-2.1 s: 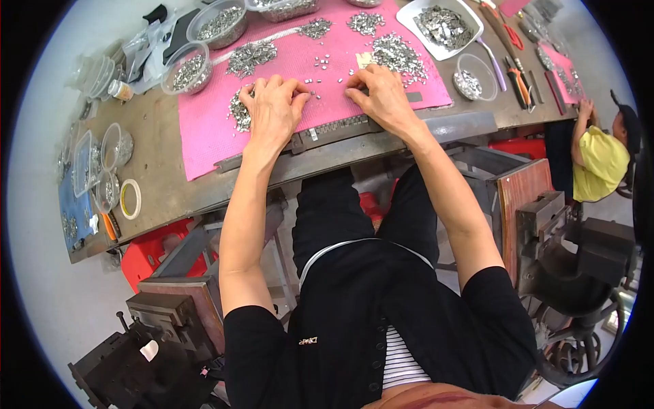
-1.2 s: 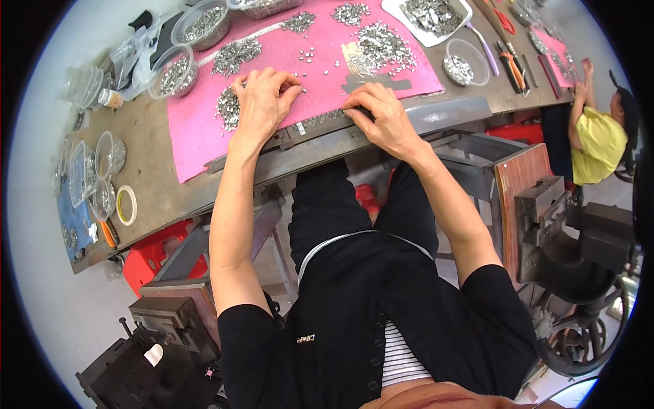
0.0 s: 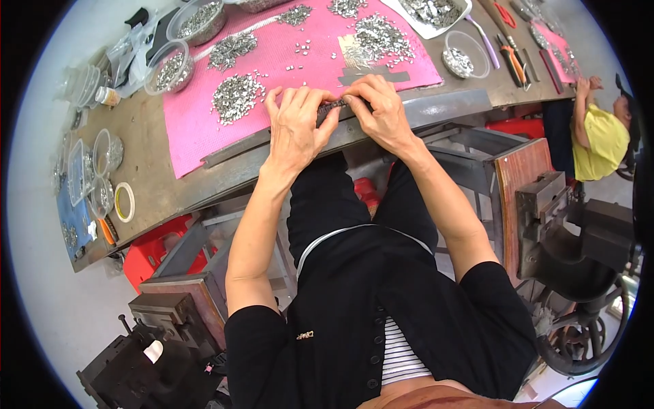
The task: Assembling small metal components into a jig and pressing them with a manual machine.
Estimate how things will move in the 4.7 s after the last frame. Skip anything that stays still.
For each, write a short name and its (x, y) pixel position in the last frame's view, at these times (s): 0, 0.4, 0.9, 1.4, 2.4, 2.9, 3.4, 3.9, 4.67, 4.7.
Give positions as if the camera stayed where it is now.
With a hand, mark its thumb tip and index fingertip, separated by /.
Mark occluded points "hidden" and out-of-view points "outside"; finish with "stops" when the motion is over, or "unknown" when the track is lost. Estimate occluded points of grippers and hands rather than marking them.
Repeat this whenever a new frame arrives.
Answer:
long dark metal jig slide bar: (245, 146) (245, 146) (245, 146) (245, 146) (245, 146) (242, 144) (323, 122) (336, 110) (334, 116) (334, 116)
left hand: (334, 110)/(329, 99) (340, 108)/(338, 98) (327, 112)/(329, 101) (329, 110)/(328, 101) (327, 106)/(328, 99) (226, 162)/(207, 150) (312, 138)/(301, 111) (327, 114)/(326, 96) (338, 125)/(335, 100) (340, 125)/(336, 102)
right hand: (349, 99)/(347, 94) (353, 97)/(349, 93) (347, 106)/(344, 95) (350, 102)/(348, 95) (349, 100)/(347, 94) (353, 91)/(350, 86) (360, 78)/(354, 74) (375, 108)/(363, 90) (375, 24)/(373, 20) (371, 15)/(371, 12)

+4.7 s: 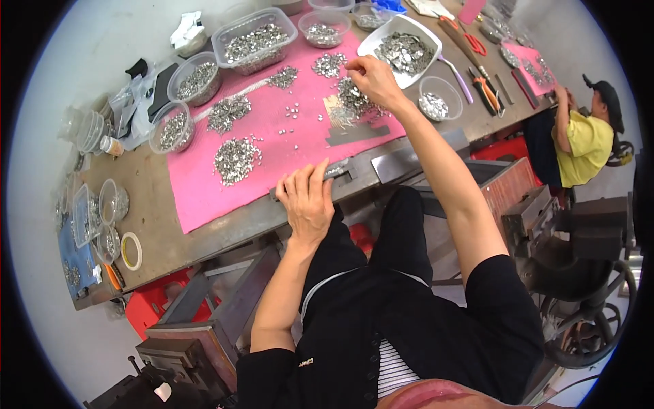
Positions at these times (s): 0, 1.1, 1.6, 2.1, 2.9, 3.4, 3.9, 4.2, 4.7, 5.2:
left hand: (329, 181)/(324, 160) (328, 180)/(321, 159) (329, 178)/(316, 154) (329, 179)/(313, 154) (329, 181)/(320, 157) (289, 92)/(288, 89) (289, 135)/(289, 131) (319, 165)/(319, 161) unknown
right hand: (349, 71)/(349, 68) (315, 130)/(318, 126) (314, 140)/(314, 134) (341, 165)/(338, 159) (346, 171)/(344, 164) (324, 97)/(321, 93) (296, 92)/(300, 87) (325, 139)/(328, 135) (336, 137)/(333, 133) (320, 141)/(326, 134)

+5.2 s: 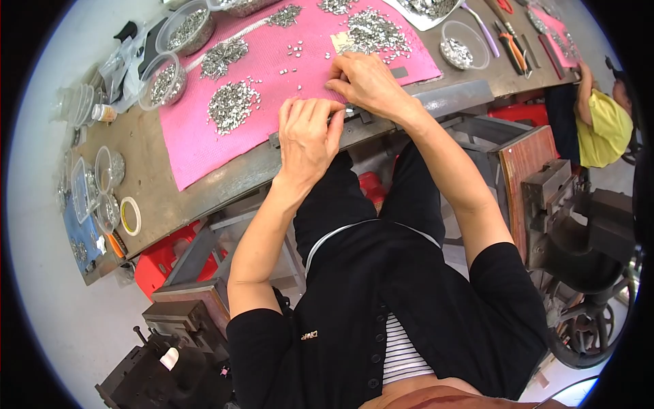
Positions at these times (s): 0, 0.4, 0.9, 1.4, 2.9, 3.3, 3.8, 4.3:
left hand: (339, 113)/(337, 108) (339, 116)/(338, 109) (327, 83)/(326, 75) (327, 81)/(324, 75) (324, 76)/(321, 71) (323, 108)/(318, 102) (327, 114)/(327, 109) (332, 102)/(329, 94)
right hand: (329, 81)/(337, 74) (337, 77)/(343, 73) (344, 105)/(350, 100) (341, 113)/(342, 109) (365, 76)/(372, 74) (338, 90)/(344, 84) (490, 99)/(488, 80) (403, 72)/(398, 64)

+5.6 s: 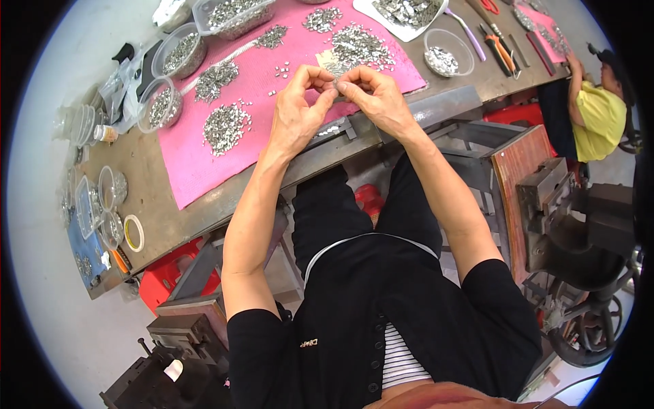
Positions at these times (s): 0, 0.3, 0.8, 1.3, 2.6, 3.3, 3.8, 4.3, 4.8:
left hand: (334, 92)/(328, 77) (334, 92)/(328, 70) (314, 95)/(314, 86) (314, 133)/(314, 128) (317, 134)/(315, 129) (322, 134)/(318, 129) (320, 139)/(317, 126) (321, 138)/(310, 119) (322, 138)/(309, 118)
right hand: (340, 85)/(337, 84) (340, 85)/(338, 86) (348, 94)/(350, 91) (346, 98)/(349, 91) (337, 123)/(336, 120) (335, 123)/(336, 120) (340, 123)/(334, 115) (340, 82)/(339, 77) (334, 123)/(335, 120)

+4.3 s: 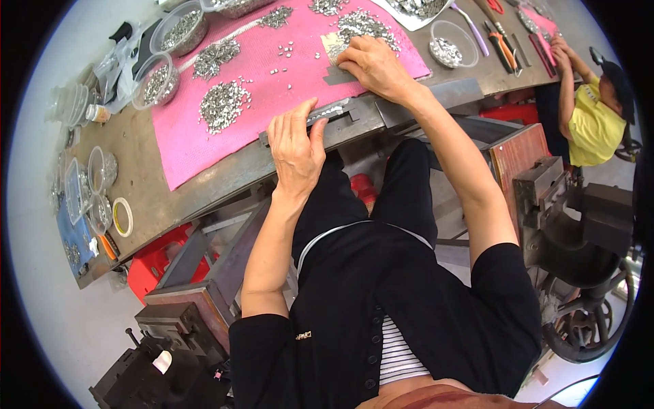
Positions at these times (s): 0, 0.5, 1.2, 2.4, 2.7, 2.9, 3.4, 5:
left hand: (322, 120)/(312, 99) (323, 120)/(312, 98) (322, 118)/(312, 95) (213, 59)/(211, 52) (271, 88)/(273, 80) (276, 92)/(281, 71) (274, 106)/(269, 99) (271, 115)/(269, 112)
right hand: (343, 65)/(342, 61) (336, 105)/(337, 101) (342, 104)/(339, 94) (242, 50)/(245, 47) (308, 82)/(308, 77) (313, 83)/(313, 76) (316, 88)/(318, 82) (287, 96)/(292, 89)

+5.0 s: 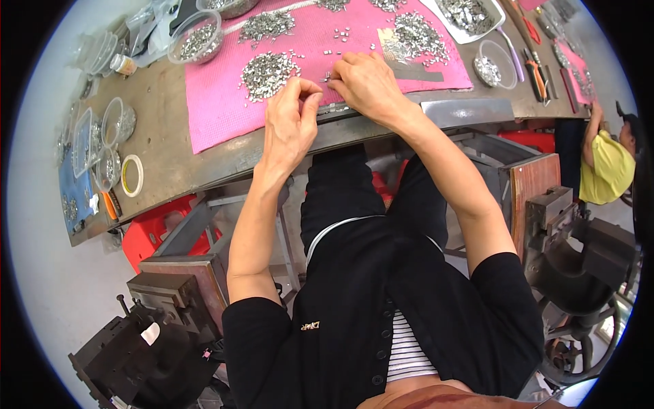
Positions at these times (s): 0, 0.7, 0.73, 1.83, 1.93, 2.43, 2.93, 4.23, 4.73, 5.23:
left hand: (317, 94)/(315, 90) (335, 111)/(334, 106) (336, 112)/(335, 106) (325, 73)/(318, 71) (325, 75)/(319, 73) (319, 80)/(317, 77) (347, 105)/(343, 99) (328, 82)/(321, 79) (326, 84)/(323, 81) (347, 105)/(344, 100)
right hand: (333, 79)/(338, 73) (345, 79)/(351, 73) (345, 79)/(351, 73) (353, 108)/(357, 104) (354, 108)/(356, 103) (339, 66)/(342, 56) (362, 77)/(365, 71) (363, 77)/(364, 74) (366, 102)/(368, 96) (368, 96)/(369, 89)

